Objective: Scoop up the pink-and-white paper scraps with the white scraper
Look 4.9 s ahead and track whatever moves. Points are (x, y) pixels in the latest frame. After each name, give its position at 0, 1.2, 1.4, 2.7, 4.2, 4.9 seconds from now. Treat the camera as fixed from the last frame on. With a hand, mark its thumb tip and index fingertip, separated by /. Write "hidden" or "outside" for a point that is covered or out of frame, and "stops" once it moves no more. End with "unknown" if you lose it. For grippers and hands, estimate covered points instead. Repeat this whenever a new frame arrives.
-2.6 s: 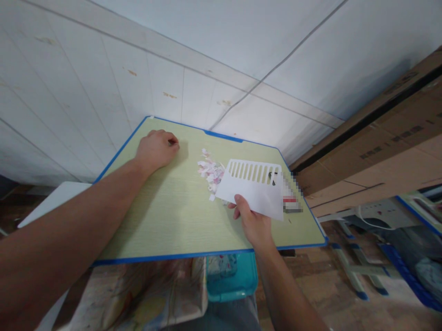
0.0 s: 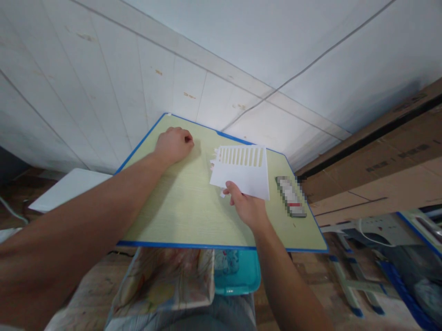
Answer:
white slotted scraper: (240, 170) (250, 192) (251, 204) (241, 214) (250, 167) (272, 174)
left hand: (190, 142)/(192, 142) (189, 143)/(191, 143) (189, 142)/(191, 144) (189, 141)/(190, 140) (204, 141)/(207, 140) (201, 141)/(205, 141)
right hand: (226, 182)/(225, 197) (234, 202)/(236, 220) (234, 214)/(234, 234) (227, 231)/(231, 248) (241, 181)/(243, 194) (267, 183)/(269, 188)

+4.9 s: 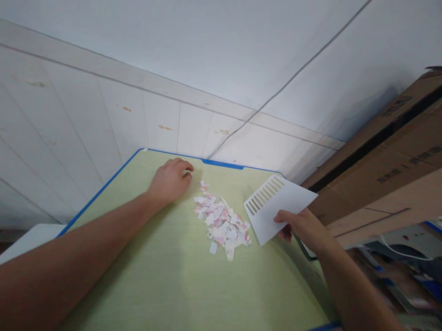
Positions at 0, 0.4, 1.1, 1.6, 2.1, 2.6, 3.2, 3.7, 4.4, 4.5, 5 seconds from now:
white slotted scraper: (276, 206) (244, 202) (211, 201) (246, 210) (246, 209) (242, 229) (233, 264) (232, 262) (250, 214) stops
pile of pink-and-white paper scraps: (222, 222) (203, 224) (209, 241) (212, 219) stops
left hand: (186, 174)/(192, 173) (176, 163)/(184, 160) (172, 160)/(174, 155) (183, 170)/(189, 166) (184, 172)/(190, 168) (188, 172)/(192, 168) (185, 169)/(194, 168) (186, 169)/(194, 167) (192, 173)/(195, 169) stops
right hand: (273, 218)/(276, 225) (234, 219)/(235, 224) (208, 215)/(210, 219) (234, 232)/(243, 246) (233, 235)/(243, 254) (238, 266)/(247, 273) (244, 299)/(249, 308) (244, 299)/(250, 309) (232, 241)/(244, 257) (234, 239)/(244, 257) (237, 242)/(246, 259)

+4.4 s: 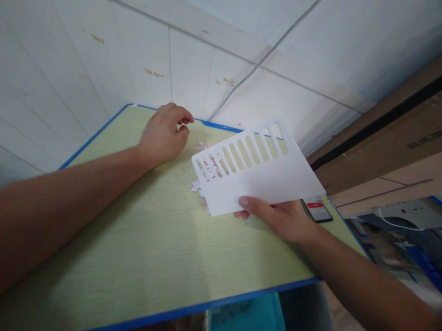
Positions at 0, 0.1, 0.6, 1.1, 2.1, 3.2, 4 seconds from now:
white slotted scraper: (254, 172) (257, 170) (258, 171) (260, 166) (239, 196) (230, 224) (259, 167)
right hand: (232, 199)/(244, 215) (234, 198)/(244, 216) (237, 201)/(246, 217) (237, 196)/(244, 212) (236, 234)/(247, 241) (246, 257)/(253, 256) (233, 196)/(245, 215)

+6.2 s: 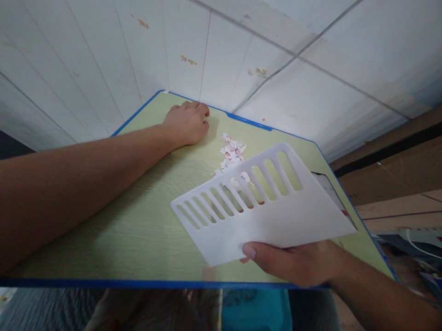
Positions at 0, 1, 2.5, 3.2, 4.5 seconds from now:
white slotted scraper: (259, 208) (291, 159) (290, 160) (307, 154) (273, 176)
right hand: (238, 248)/(248, 264) (267, 173)/(261, 197) (260, 178)/(264, 206) (273, 169)/(271, 190) (258, 203)/(268, 218)

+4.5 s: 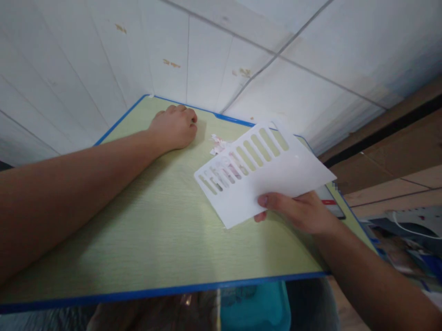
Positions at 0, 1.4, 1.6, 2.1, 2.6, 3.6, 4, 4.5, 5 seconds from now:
white slotted scraper: (261, 175) (243, 196) (237, 205) (257, 189) (245, 195) (281, 217) (277, 209) (259, 163) (255, 161)
left hand: (193, 124)/(196, 123) (192, 123)/(194, 123) (194, 124)/(196, 123) (194, 124)/(195, 123) (194, 124)/(195, 122) (173, 138)/(177, 136) (138, 161)/(142, 153) (83, 149)/(97, 145) (139, 170)/(147, 163)
right hand: (248, 202)/(260, 216) (233, 239)/(244, 265) (231, 251)/(240, 274) (247, 218)/(258, 225) (237, 233)/(245, 245) (258, 236)/(259, 252) (256, 225)/(262, 231) (233, 174)/(241, 178) (234, 170)/(235, 171)

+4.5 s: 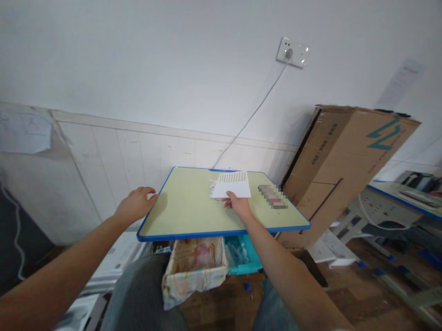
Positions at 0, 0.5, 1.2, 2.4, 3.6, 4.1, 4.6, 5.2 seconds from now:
white slotted scraper: (232, 185) (231, 185) (229, 190) (242, 192) (234, 194) (233, 195) (231, 195) (227, 196)
left hand: (157, 194)/(156, 194) (180, 199)/(180, 198) stops
right hand: (223, 192)/(226, 193) (223, 191)/(224, 192) (220, 194)/(222, 194) (231, 197)/(233, 197) (226, 198)/(227, 201) (224, 204)/(228, 204) (223, 204)/(226, 204) (220, 205)/(223, 205)

